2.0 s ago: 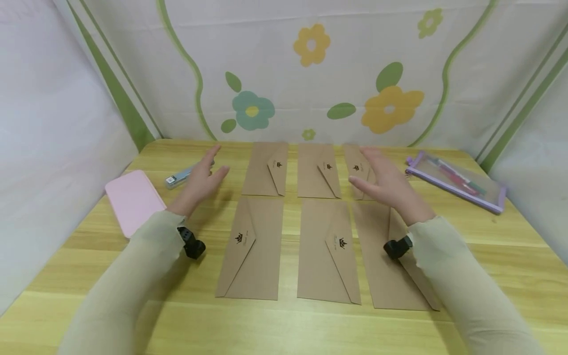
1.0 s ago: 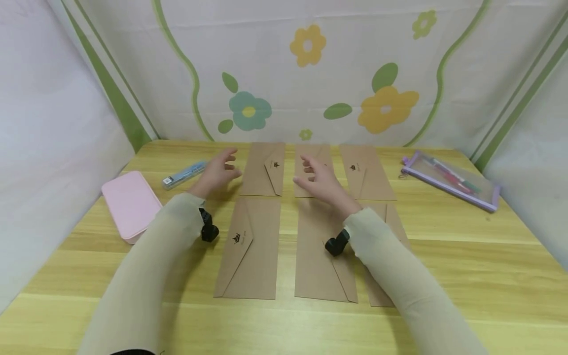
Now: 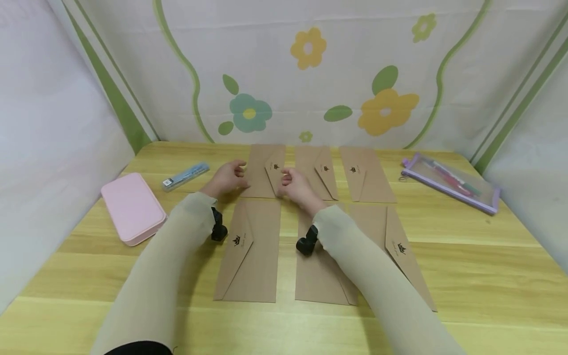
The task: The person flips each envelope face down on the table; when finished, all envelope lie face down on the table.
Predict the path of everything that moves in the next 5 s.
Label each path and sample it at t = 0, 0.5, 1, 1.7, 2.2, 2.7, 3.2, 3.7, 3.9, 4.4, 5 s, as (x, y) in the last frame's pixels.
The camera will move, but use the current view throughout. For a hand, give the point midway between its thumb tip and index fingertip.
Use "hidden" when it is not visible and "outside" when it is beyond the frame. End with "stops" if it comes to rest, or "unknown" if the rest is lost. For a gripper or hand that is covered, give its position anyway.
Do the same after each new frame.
brown paper envelope: (264, 171) (263, 171) (263, 170) (261, 169) (258, 165) (256, 161) (255, 158) (259, 158) (260, 157) (262, 155) (267, 155)
left hand: (246, 173) (245, 174) (243, 172) (239, 170) (239, 162) (242, 153) (247, 148) (253, 147) (254, 147) (256, 148) (267, 149)
right hand: (277, 182) (277, 184) (277, 184) (275, 185) (270, 184) (264, 184) (259, 183) (257, 176) (255, 175) (255, 173) (265, 174)

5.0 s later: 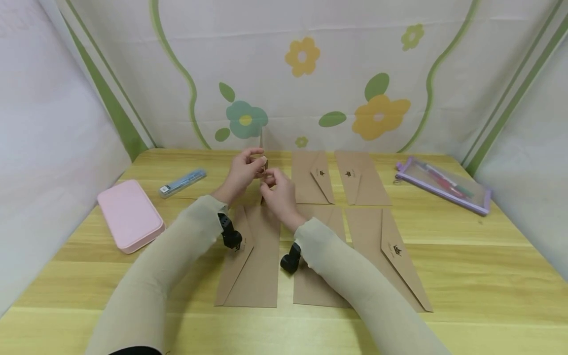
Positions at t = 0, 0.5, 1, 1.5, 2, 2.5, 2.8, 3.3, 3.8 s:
brown paper envelope: (264, 160) (263, 164) (263, 167) (259, 163) (256, 165) (260, 171) (260, 174) stops
left hand: (264, 154) (261, 153) (238, 161) (236, 169) (234, 169) (239, 173) (241, 177) (244, 181) (244, 183)
right hand: (262, 178) (272, 177) (276, 183) (273, 186) (273, 181) (276, 190) (275, 195) stops

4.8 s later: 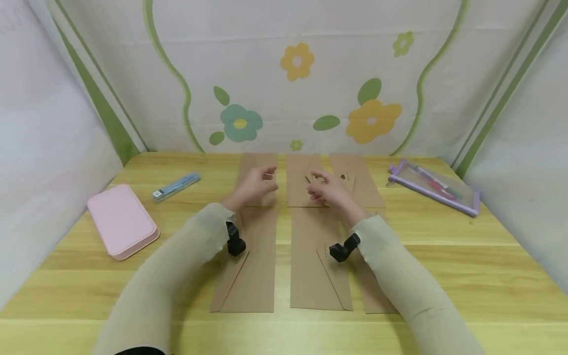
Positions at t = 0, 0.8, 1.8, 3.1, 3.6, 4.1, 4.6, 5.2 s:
brown paper envelope: (306, 179) (306, 179) (307, 179) (297, 171) (297, 169) (299, 168) stops
left hand: (277, 176) (291, 185) (290, 186) (290, 164) (298, 161) (301, 160) stops
right hand: (309, 179) (328, 191) (328, 194) (306, 196) (304, 195) (304, 187) stops

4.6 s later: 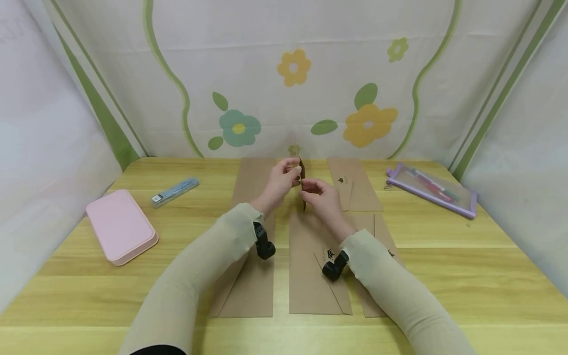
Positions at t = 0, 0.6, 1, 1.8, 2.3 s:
brown paper envelope: (300, 171) (299, 170) (299, 168) (304, 164) (309, 161)
left hand: (300, 162) (300, 162) (305, 163) (298, 168) (286, 173)
right hand: (301, 187) (301, 188) (306, 188) (324, 181) (329, 181)

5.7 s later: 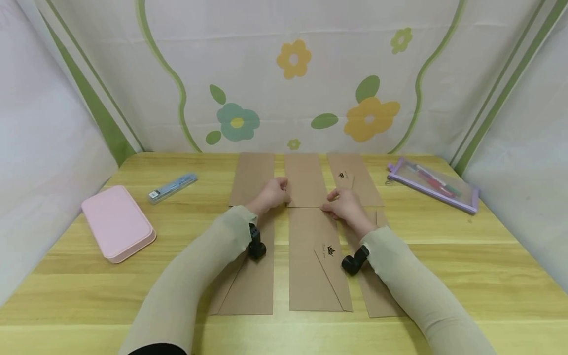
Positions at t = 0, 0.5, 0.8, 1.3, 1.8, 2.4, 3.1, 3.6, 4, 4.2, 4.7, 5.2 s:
brown paper envelope: (353, 179) (353, 179) (353, 179) (353, 179) (353, 179) (354, 179) (355, 177) (349, 174) (344, 170) (342, 169) (336, 165) (341, 165)
left hand: (290, 192) (294, 184) (312, 176) (325, 177) (339, 183) (342, 188) (346, 185) (345, 179) (344, 174) (344, 170) (344, 164) (351, 164)
right hand: (325, 205) (329, 196) (348, 185) (379, 184) (385, 188) (383, 192) (381, 194) (371, 195) (363, 194) (359, 194) (350, 192) (348, 187)

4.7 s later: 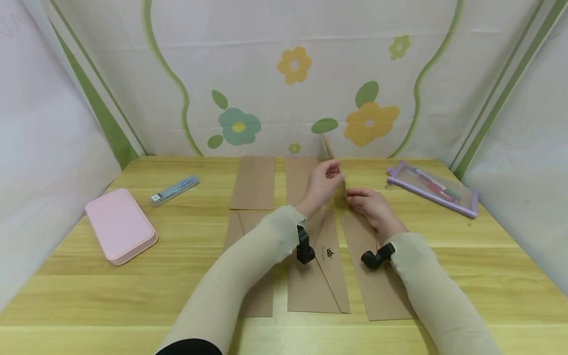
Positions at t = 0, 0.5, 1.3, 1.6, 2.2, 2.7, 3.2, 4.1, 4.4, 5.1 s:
brown paper envelope: (335, 169) (340, 168) (340, 168) (340, 168) (341, 170) (343, 158) (345, 156) (351, 165) (352, 175) (350, 181)
left hand: (344, 168) (350, 167) (350, 167) (351, 167) (349, 171) (331, 176) (330, 177) (334, 182) (338, 188) (337, 193)
right hand: (349, 195) (347, 190) (348, 187) (349, 187) (366, 185) (376, 183) (376, 188) (376, 186) (378, 194) (376, 200)

